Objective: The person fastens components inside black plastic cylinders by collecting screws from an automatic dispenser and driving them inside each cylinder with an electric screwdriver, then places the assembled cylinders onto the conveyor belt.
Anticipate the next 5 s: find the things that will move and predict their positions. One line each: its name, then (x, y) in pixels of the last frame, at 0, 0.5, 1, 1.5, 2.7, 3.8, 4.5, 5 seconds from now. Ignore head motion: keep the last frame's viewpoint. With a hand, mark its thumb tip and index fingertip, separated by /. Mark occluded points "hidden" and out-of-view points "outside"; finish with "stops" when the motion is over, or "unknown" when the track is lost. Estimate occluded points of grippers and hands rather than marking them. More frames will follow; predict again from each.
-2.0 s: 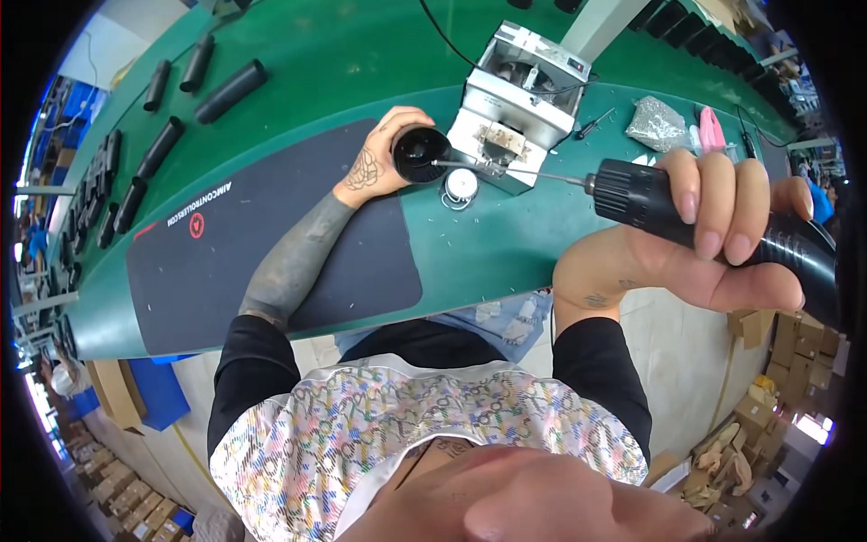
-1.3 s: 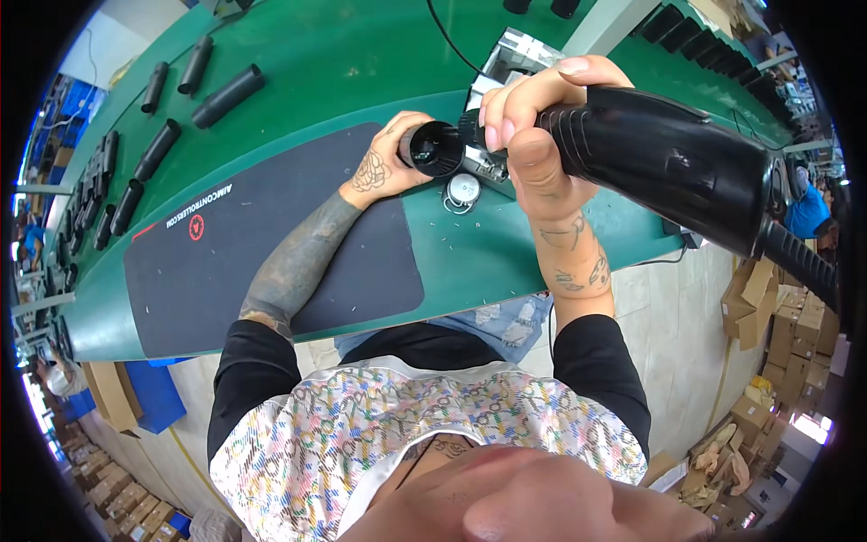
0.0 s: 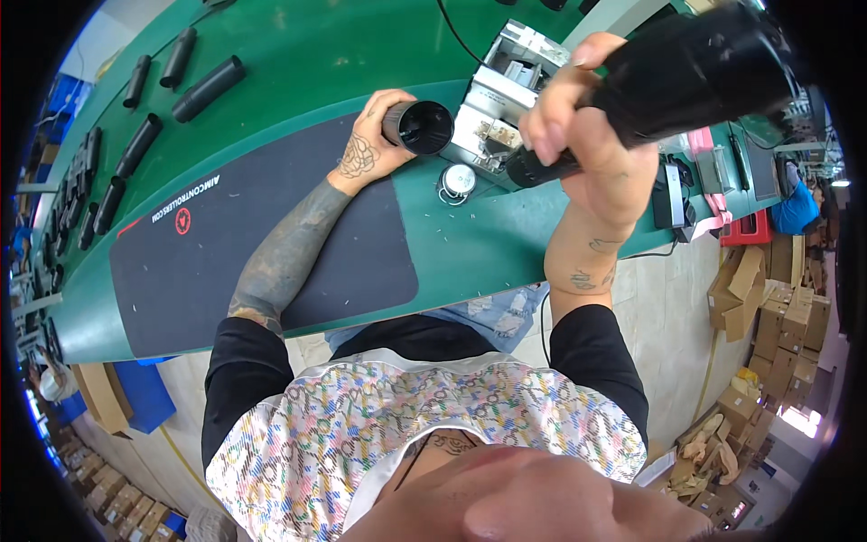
black electric screwdriver: (657, 92) (656, 112) (683, 216) (620, 119) (651, 102) (592, 123) (677, 214) (649, 114)
black plastic cylinder: (417, 126) (419, 126) (421, 127) (421, 123) (396, 129) (415, 121) (415, 100) (413, 122)
right hand: (576, 119)/(567, 34) (585, 125)/(585, 24) (736, 281)/(763, 161) (504, 96)/(553, 36) (645, 120)/(601, 33) (501, 114)/(544, 47) (738, 276)/(765, 186) (689, 153)/(630, 40)

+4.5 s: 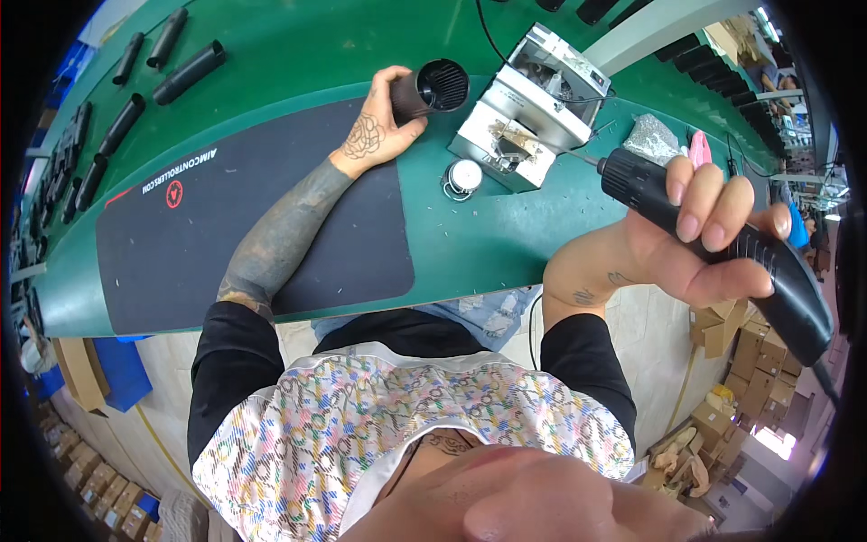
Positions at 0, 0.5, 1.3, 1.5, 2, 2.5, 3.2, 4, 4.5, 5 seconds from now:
black electric screwdriver: (718, 237) (709, 141) (667, 167) (647, 141) (667, 126) (748, 166) (803, 243) (831, 251) (802, 273) (740, 229)
black plastic cylinder: (431, 89) (427, 112) (430, 115) (429, 115) (430, 106) (250, 64) (213, 43) stops
black plastic cylinder: hidden hidden hidden hidden outside outside outside outside (612, 35) (622, 150)
left hand: (420, 120)/(405, 75) (421, 124)/(419, 82) (429, 128)/(421, 86) (428, 129)/(419, 86) (428, 128)/(430, 81) (247, 81)/(240, 53) (427, 100)/(426, 71) outside (454, 76)/(439, 52) (455, 148)/(464, 102)
right hand: (766, 300)/(797, 223) (740, 184)/(700, 68) (576, 162)/(622, 59) (539, 137)/(586, 48) (579, 106)/(610, 49) (721, 169)/(717, 76) (817, 296)/(836, 227) (829, 291)/(842, 254) (807, 325)/(834, 276) (708, 245)/(764, 169)

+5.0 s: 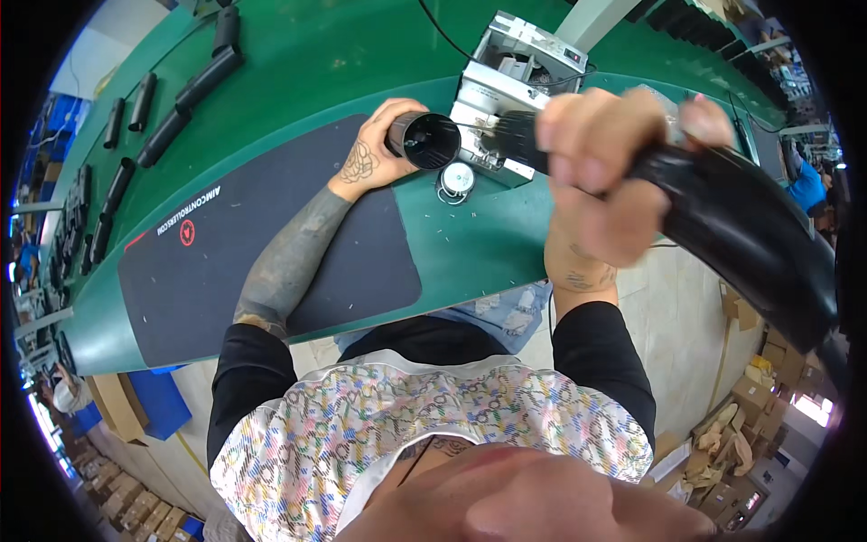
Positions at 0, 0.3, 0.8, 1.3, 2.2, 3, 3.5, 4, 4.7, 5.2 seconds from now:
black electric screwdriver: (677, 196) (628, 141) (626, 136) (609, 117) (655, 106) (715, 216) (718, 211) (712, 195) stops
black plastic cylinder: (424, 140) (396, 127) (380, 118) (361, 126) (368, 120) (240, 164) (242, 141) (248, 138) (251, 136) (230, 146)
left hand: (426, 157)/(426, 110) (424, 155)/(427, 108) (416, 155)/(425, 107) (419, 158)/(425, 109) (413, 140)/(404, 94) (418, 148)/(400, 99) (417, 143)/(413, 131) (419, 149)/(413, 136) (421, 154)/(416, 143) (415, 154)/(411, 144)
right hand: (635, 224)/(701, 108) (526, 116)/(577, 40) (506, 122)/(575, 44) (486, 109)/(537, 45) (691, 132)/(627, 27) (784, 309)/(804, 202) (791, 301)/(802, 199) (789, 278)/(799, 179) (789, 288)/(801, 180) (788, 280)/(810, 179)

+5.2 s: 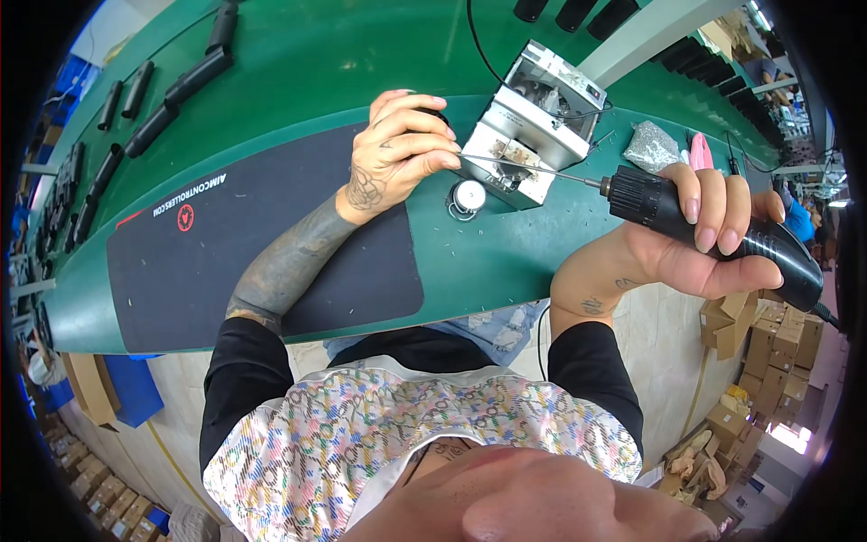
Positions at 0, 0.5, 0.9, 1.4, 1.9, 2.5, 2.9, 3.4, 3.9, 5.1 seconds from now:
black electric screwdriver: (715, 228) (716, 227) (713, 229) (707, 233) (670, 151) (659, 154) (673, 144) (708, 215) (687, 144) (622, 148)
black plastic cylinder: (428, 122) (432, 126) (431, 127) (455, 151) (454, 128) (448, 126) (457, 133) (440, 121) (438, 132) (438, 129)
left hand: (459, 165)/(457, 156) (461, 166)/(456, 154) (459, 170)/(450, 153) (472, 168)/(470, 113) (459, 155)/(453, 104) (452, 157)/(448, 105) (460, 162)/(456, 109) (439, 141)/(429, 95) (436, 148)/(435, 104) (433, 149)/(432, 105)
right hand: (771, 293)/(791, 217) (775, 292)/(786, 220) (771, 295)/(792, 217) (733, 296)/(761, 196) (579, 131)/(619, 75) (570, 137)/(611, 81) (569, 130)/(612, 81) (740, 243)/(750, 160) (721, 164)/(679, 83) (523, 141)/(558, 91)

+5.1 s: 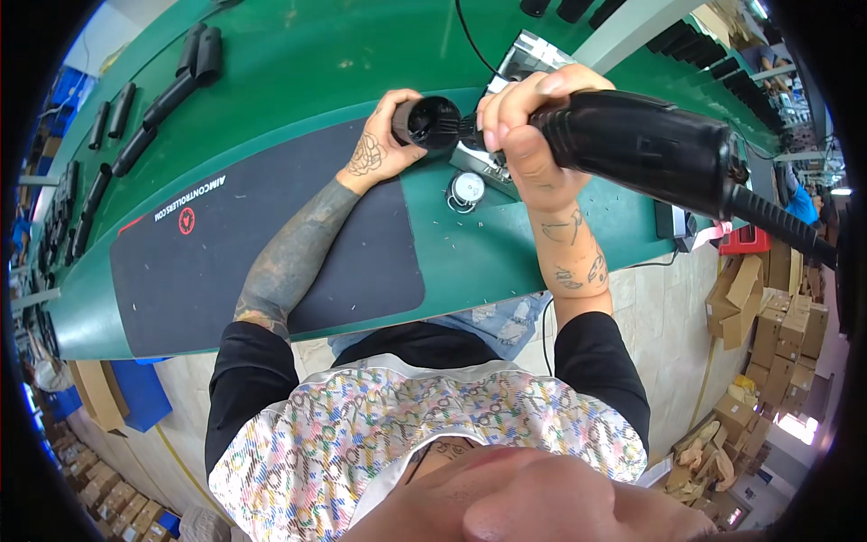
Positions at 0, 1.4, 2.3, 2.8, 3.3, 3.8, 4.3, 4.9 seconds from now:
black electric screwdriver: (612, 135) (681, 202) (694, 248) (644, 171) (619, 146) (693, 209) (718, 218) (713, 227)
black plastic cylinder: (427, 122) (421, 113) (427, 137) (425, 135) (429, 130) (415, 122) (404, 114) (404, 117)
left hand: (423, 143)/(418, 98) (410, 138)/(406, 92) (425, 142)/(420, 103) (432, 139)/(426, 100) (433, 140)/(425, 97) (444, 141)/(427, 91) (444, 137)/(436, 122) (447, 141)/(430, 135)
right hand: (504, 133)/(539, 77) (674, 304)/(709, 153) (735, 343)/(776, 228) (571, 192)/(595, 85) (517, 164)/(550, 71) (733, 302)/(760, 185) (768, 312)/(793, 221) (759, 331)/(792, 235)

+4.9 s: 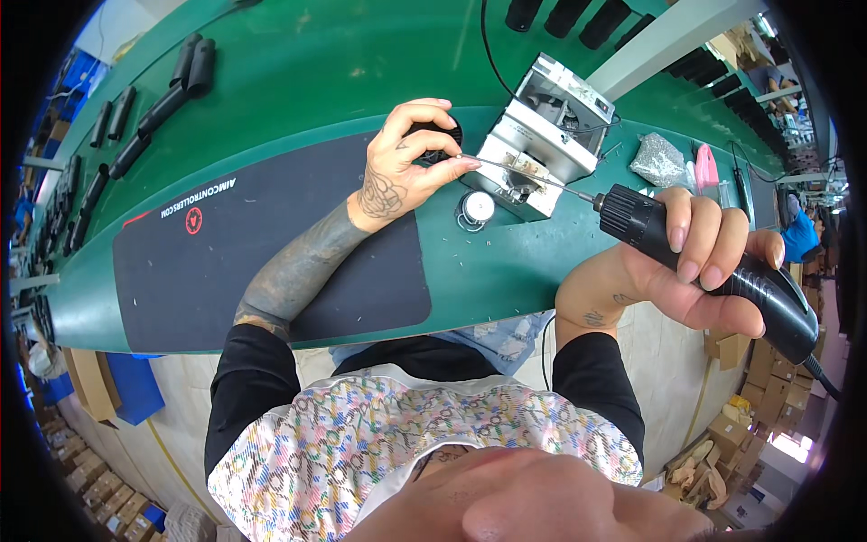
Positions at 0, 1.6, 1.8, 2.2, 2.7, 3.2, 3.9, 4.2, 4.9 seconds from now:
black electric screwdriver: (711, 257) (717, 271) (718, 270) (718, 269) (712, 259) (678, 201) (616, 192) (589, 185) (595, 135)
black plastic cylinder: (433, 138) (438, 144) (439, 144) (442, 143) (446, 158) (462, 154) (448, 149) (446, 148) (247, 105)
left hand: (472, 164)/(458, 158) (472, 181)/(478, 169) unknown
right hand: (750, 349)/(781, 265) (747, 366)/(782, 276) unknown

